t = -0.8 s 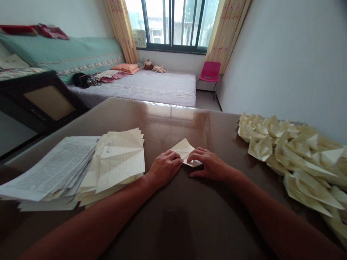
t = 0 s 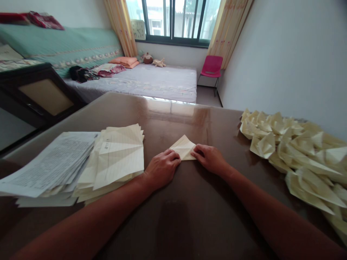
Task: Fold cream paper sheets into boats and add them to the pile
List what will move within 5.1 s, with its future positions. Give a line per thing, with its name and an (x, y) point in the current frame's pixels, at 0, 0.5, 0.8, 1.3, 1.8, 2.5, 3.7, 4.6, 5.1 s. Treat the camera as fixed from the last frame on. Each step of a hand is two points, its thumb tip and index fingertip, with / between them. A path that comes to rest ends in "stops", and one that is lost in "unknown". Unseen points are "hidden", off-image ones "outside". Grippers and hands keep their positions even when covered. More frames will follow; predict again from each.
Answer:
left hand: (178, 164)/(182, 164) (178, 164)/(185, 159) (179, 165)/(185, 160) (182, 167)/(191, 159) (182, 167)/(191, 159) (178, 161)/(184, 154) (185, 169)/(183, 171) (180, 160)/(177, 156) (179, 159)/(179, 155)
right hand: (193, 153)/(196, 157) (192, 153)/(195, 156) (192, 153)/(195, 155) (192, 153)/(194, 154) (199, 165)/(194, 161) (197, 161)/(193, 160) (193, 168)/(189, 166) (188, 161)/(189, 160) (190, 160)/(189, 159)

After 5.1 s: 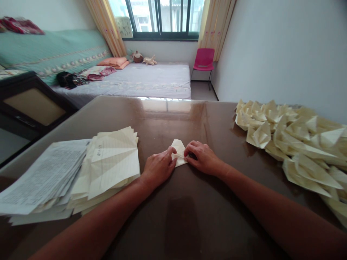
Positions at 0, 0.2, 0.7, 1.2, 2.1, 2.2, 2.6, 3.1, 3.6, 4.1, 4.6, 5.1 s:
folded cream paper sheet: (179, 153) (179, 150) (178, 150) (179, 150) (180, 152) (180, 152) (180, 150) (178, 149) (176, 161) (186, 167) (182, 158) (182, 157)
left hand: (176, 158)/(175, 154) (181, 163)/(184, 156) (183, 168)/(187, 157) (183, 173)/(185, 154) (175, 164)/(184, 152) (174, 163)/(184, 153) (179, 161)/(182, 153) (180, 163)/(182, 158) (167, 154)/(178, 143) (176, 161)/(183, 156) (177, 159)/(182, 153) (176, 164)/(179, 158)
right hand: (187, 158)/(186, 157) (186, 158)/(186, 157) (188, 160)/(186, 157) (187, 163)/(186, 163) (190, 169)/(187, 166) (187, 168)/(186, 165) (185, 164)/(184, 161) (185, 163)/(182, 159) (186, 163)/(180, 161) (190, 155)/(187, 155) (187, 158)/(185, 154) (186, 168)/(185, 158)

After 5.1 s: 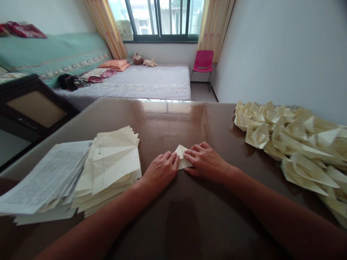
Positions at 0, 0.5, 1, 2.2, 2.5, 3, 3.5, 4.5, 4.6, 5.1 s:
left hand: (176, 165)/(179, 158) (181, 169)/(181, 163) (177, 166)/(178, 163) (174, 154)/(175, 153) (173, 154)/(176, 149) (186, 171)/(188, 161) (185, 170)/(188, 160) (184, 169)/(187, 158) (183, 169)/(185, 158) (179, 170)/(184, 159)
right hand: (186, 168)/(185, 159) (188, 165)/(187, 161) (184, 166)/(183, 160) (192, 152)/(195, 153) (191, 152)/(195, 152) (192, 152)/(194, 152) (192, 152)/(195, 152) (196, 164)/(193, 161) (199, 163)/(196, 162) (193, 165)/(190, 162)

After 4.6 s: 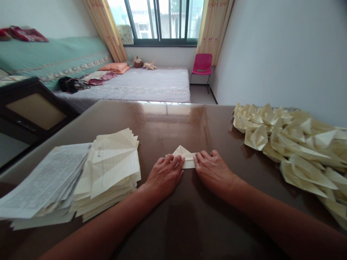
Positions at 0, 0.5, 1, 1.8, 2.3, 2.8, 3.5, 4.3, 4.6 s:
left hand: (183, 171)/(185, 160) (179, 172)/(184, 161) (176, 166)/(178, 160) (185, 172)/(183, 162) (182, 166)/(183, 161) (184, 167)/(183, 159) (178, 164)/(177, 167) (176, 164)/(179, 156) (182, 171)/(187, 162)
right hand: (199, 165)/(196, 164) (193, 167)/(190, 165) (200, 164)/(198, 164) (195, 161)/(193, 156) (197, 157)/(195, 155) (193, 155)/(194, 156) (193, 146)/(189, 139) (194, 153)/(188, 140) (192, 155)/(187, 142)

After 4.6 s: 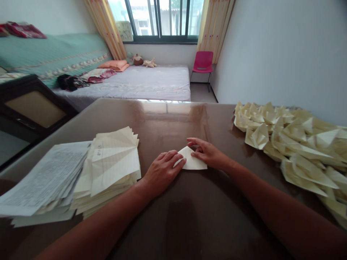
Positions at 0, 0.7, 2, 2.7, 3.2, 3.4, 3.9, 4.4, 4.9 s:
folded cream paper sheet: (190, 160) (182, 160) (179, 163) (178, 165) (179, 167) (179, 166) (178, 163) (180, 164) (181, 161)
left hand: (182, 170)/(187, 161) (174, 163)/(167, 159) (170, 163)/(168, 161) (166, 160)/(164, 161) (172, 160)/(169, 166) (173, 160)/(170, 163) (172, 160)/(169, 162) (170, 168)/(171, 166) (174, 169)/(173, 169)
right hand: (192, 154)/(186, 141) (189, 164)/(178, 164) (186, 167)/(180, 168) (181, 166)/(171, 157) (180, 162)/(177, 161) (179, 161)/(177, 159) (181, 162)/(174, 162) (182, 164)/(171, 160) (187, 162)/(176, 158)

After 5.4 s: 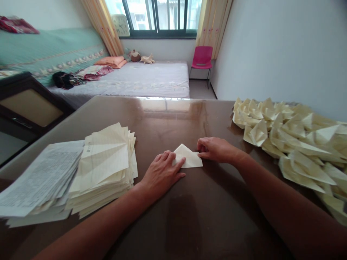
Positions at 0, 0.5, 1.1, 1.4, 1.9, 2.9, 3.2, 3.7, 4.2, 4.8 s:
left hand: (184, 174)/(185, 159) (190, 175)/(193, 161) (189, 176)/(192, 160) (189, 175)/(191, 160) (174, 169)/(179, 158) (171, 164)/(174, 165) (170, 156)/(174, 154) (171, 157)/(175, 153) (172, 161)/(183, 154) (177, 168)/(187, 158)
right hand: (200, 155)/(201, 152) (198, 155)/(200, 156) (194, 155)/(192, 151) (195, 156)/(192, 154) (197, 158)/(192, 156) (192, 160)/(194, 163) (188, 154)/(193, 157) (188, 154)/(192, 154) stops

